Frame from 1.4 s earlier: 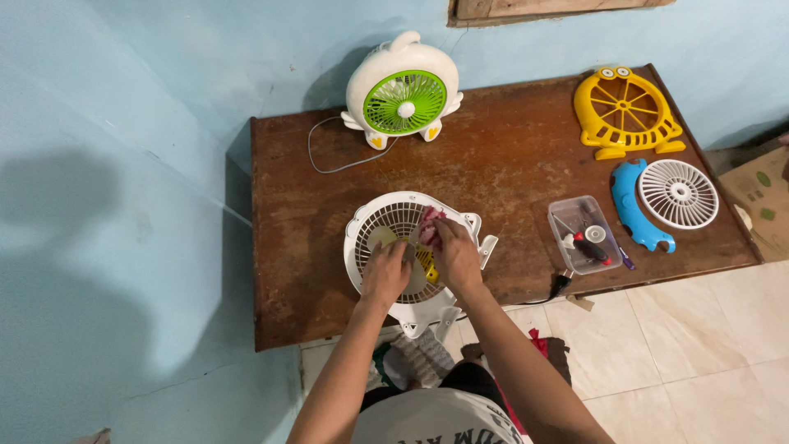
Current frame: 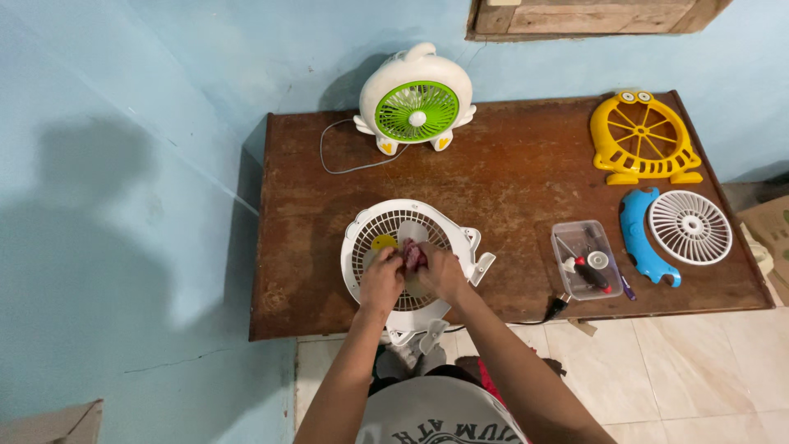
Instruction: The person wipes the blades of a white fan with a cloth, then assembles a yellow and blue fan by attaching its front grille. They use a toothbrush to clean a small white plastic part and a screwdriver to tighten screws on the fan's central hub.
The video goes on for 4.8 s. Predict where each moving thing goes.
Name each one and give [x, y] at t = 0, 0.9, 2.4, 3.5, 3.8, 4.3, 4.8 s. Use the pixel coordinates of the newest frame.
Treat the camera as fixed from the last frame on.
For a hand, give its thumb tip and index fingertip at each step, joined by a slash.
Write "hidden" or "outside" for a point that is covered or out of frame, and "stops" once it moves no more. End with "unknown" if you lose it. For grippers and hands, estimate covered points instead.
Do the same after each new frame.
red and pink striped cloth: [413, 255] [428, 264] [412, 260] [419, 251] [421, 246] [406, 288] [364, 289]
left hand: [398, 272]/[402, 260] [413, 278]/[404, 260] [396, 272]/[396, 261] [399, 271]/[399, 263] [392, 275]/[392, 259] [362, 274]/[348, 243] [353, 272]/[350, 262]
right hand: [418, 263]/[421, 252] [434, 265]/[432, 261] [422, 269]/[418, 254] [422, 266]/[424, 247] [432, 254]/[426, 245] [417, 308]/[404, 290] [368, 304]/[362, 291]

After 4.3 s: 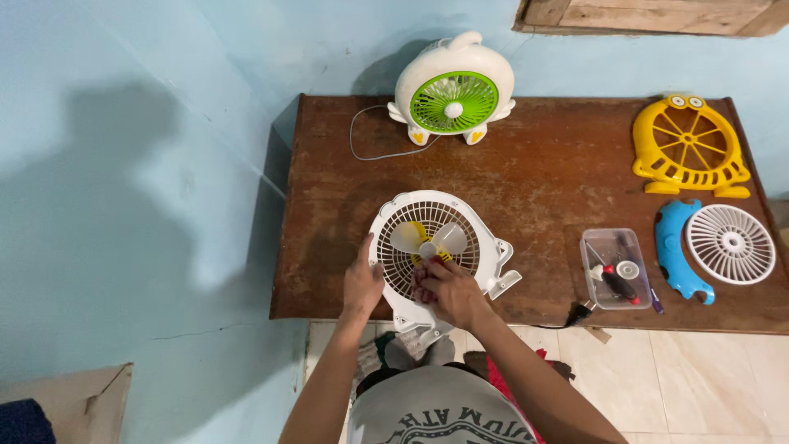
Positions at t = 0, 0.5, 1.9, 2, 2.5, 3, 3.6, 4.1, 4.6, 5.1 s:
white fan body with blades: [430, 253] [430, 248] [439, 244] [439, 247] [440, 243] [434, 241] [439, 245] [442, 234] [437, 243] [440, 246]
red and pink striped cloth: [425, 281] [385, 278] [442, 296] [433, 303] [447, 296] [459, 288] [474, 279] [490, 267] [486, 273] [506, 280]
left hand: [382, 263]/[370, 231] [372, 260]/[370, 250] [383, 247]/[382, 236] [384, 248]/[382, 237] [419, 277]/[420, 262] [436, 304]/[438, 294] [476, 289]/[476, 253] [486, 276]/[486, 254] [482, 280]/[487, 263] [516, 283]/[518, 259]
right hand: [435, 302]/[423, 283] [386, 294]/[381, 280] [439, 310]/[436, 297] [429, 312]/[428, 298] [455, 306]/[449, 294] [463, 291]/[460, 285] [507, 270]/[500, 253] [503, 264]/[492, 262] [498, 270]/[488, 268] [516, 282]/[503, 276]

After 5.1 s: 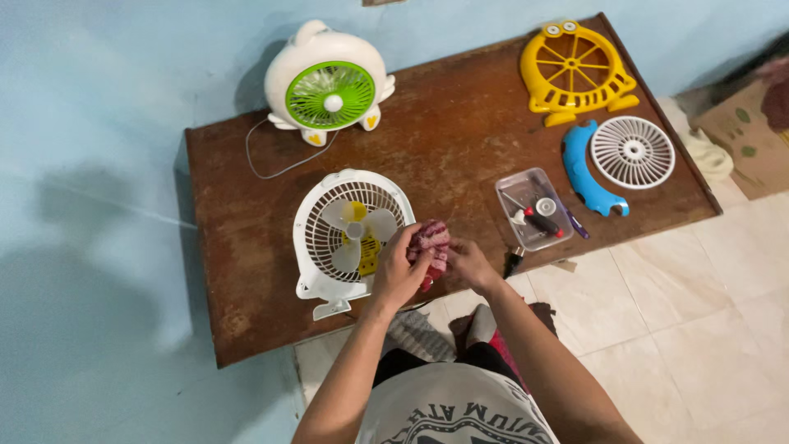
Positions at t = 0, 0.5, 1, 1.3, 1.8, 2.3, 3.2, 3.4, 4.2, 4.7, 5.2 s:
red and pink striped cloth: [430, 248] [480, 224] [465, 225] [462, 232] stops
curved blue plastic piece: [579, 174] [579, 174] [579, 174] [579, 174] [565, 162] [575, 152] [604, 116] [581, 107] [570, 101] stops
left hand: [428, 251]/[422, 227] [473, 231]/[461, 214] [481, 239]/[465, 218] [532, 230]/[532, 217] [561, 189]/[562, 182] [567, 154]/[556, 147] [566, 120]/[550, 115] [548, 111]/[534, 107] [543, 104]/[523, 97] [553, 103]/[526, 85] [552, 102]/[529, 87]
right hand: [439, 246]/[428, 244] [494, 232]/[501, 221] [505, 241]/[499, 228] [571, 218]/[565, 210] [591, 198]/[591, 184] [637, 159]/[625, 156] [650, 100]/[638, 90] [625, 86]/[621, 72] [600, 86]/[606, 72] [600, 87]/[601, 66] [597, 88]/[598, 69]

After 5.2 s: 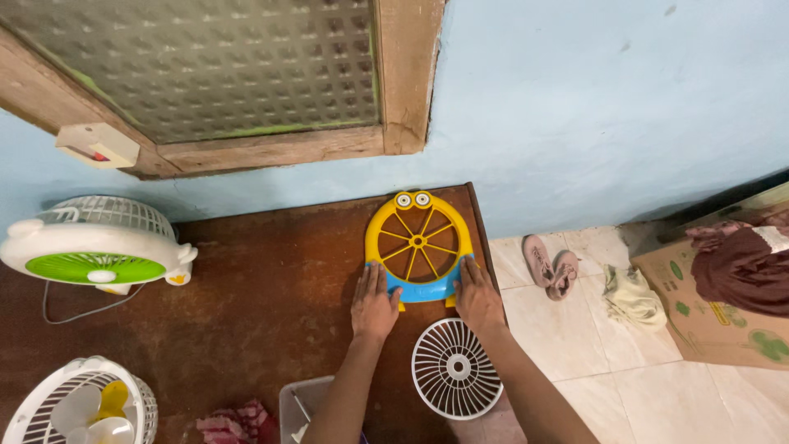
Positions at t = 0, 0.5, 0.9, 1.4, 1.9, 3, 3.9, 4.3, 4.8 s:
curved blue plastic piece: [423, 291] [420, 287] [421, 296] [421, 306] [443, 353] outside outside outside outside
yellow fan frame with eyes: [417, 242] [417, 237] [417, 244] [417, 242] [438, 276] [385, 389] outside outside outside
left hand: [401, 284]/[379, 260] [383, 264]/[377, 263] [385, 277]/[351, 253] [372, 284]/[352, 244] [379, 334]/[362, 289] outside/[329, 442] outside outside outside
right hand: [455, 279]/[463, 256] [459, 262]/[467, 257] [460, 269]/[477, 255] [474, 275]/[475, 258] [506, 313]/[509, 287] outside/[467, 436] outside outside outside

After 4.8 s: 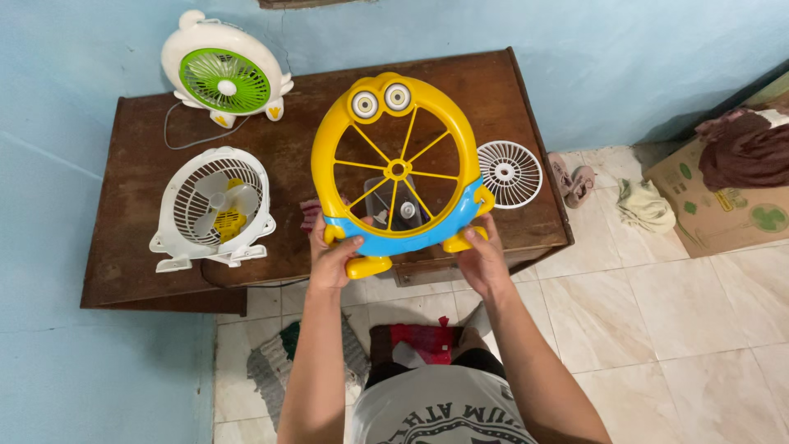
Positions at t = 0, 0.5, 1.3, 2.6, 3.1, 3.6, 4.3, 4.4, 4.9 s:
curved blue plastic piece: [409, 243] [411, 257] [437, 265] [506, 212] [503, 210] [507, 209] stops
yellow fan frame with eyes: [398, 169] [411, 190] [445, 203] [508, 159] [502, 160] stops
left hand: [363, 241]/[345, 205] [368, 251]/[354, 209] [397, 233]/[388, 215] [493, 196]/[453, 171] [494, 199]/[452, 167] [497, 205]/[454, 172] [506, 204]/[480, 175] [517, 209]/[505, 182] [515, 220]/[514, 196]
right hand: [467, 232]/[474, 212] [457, 243]/[471, 215] [498, 226]/[497, 217] [544, 196]/[560, 148] [530, 198]/[559, 147] [533, 196]/[560, 152] [535, 191]/[554, 162] [528, 206]/[530, 181] [530, 220]/[522, 195]

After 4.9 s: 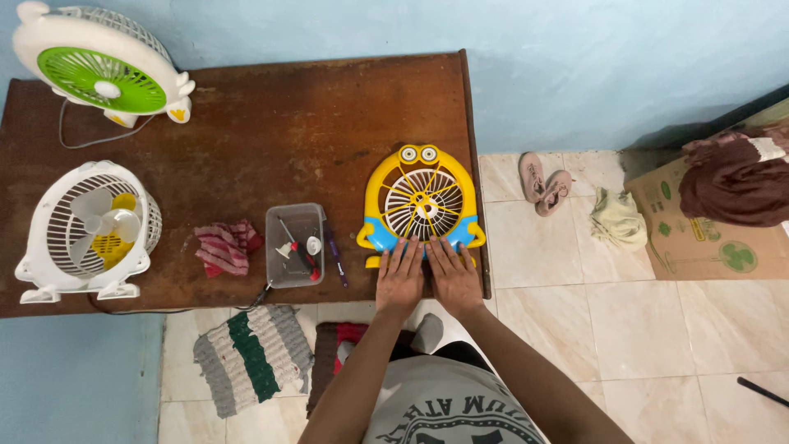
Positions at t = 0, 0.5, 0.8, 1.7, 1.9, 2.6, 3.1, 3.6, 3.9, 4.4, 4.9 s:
small white plastic knob: [285, 250] [285, 250] [285, 250] [284, 238] [298, 233] [321, 220] [306, 226] [276, 226] [281, 238] [289, 249] [301, 269]
purple toothbrush: [337, 258] [337, 258] [339, 251] [346, 233] [360, 231] [351, 237] [339, 236] [351, 237] [339, 247] [344, 253] [371, 263]
left hand: [419, 271]/[420, 244] [315, 276]/[317, 264] [256, 257]/[258, 248] [287, 246]/[283, 231] [294, 239]/[294, 222] [310, 223]/[314, 214] [292, 227]/[299, 218] [266, 236]/[263, 228] [273, 250]/[268, 239] [270, 245]/[282, 239] [284, 267]/[298, 258]
right hand: [435, 273]/[429, 245] [371, 274]/[369, 252] [301, 268]/[301, 255] [337, 251]/[341, 238] [354, 255]/[357, 246] [354, 264]/[359, 254] [341, 259]/[349, 248] [351, 264]/[354, 257] [338, 272]/[342, 263] [344, 279]/[346, 272] [375, 287]/[380, 278]

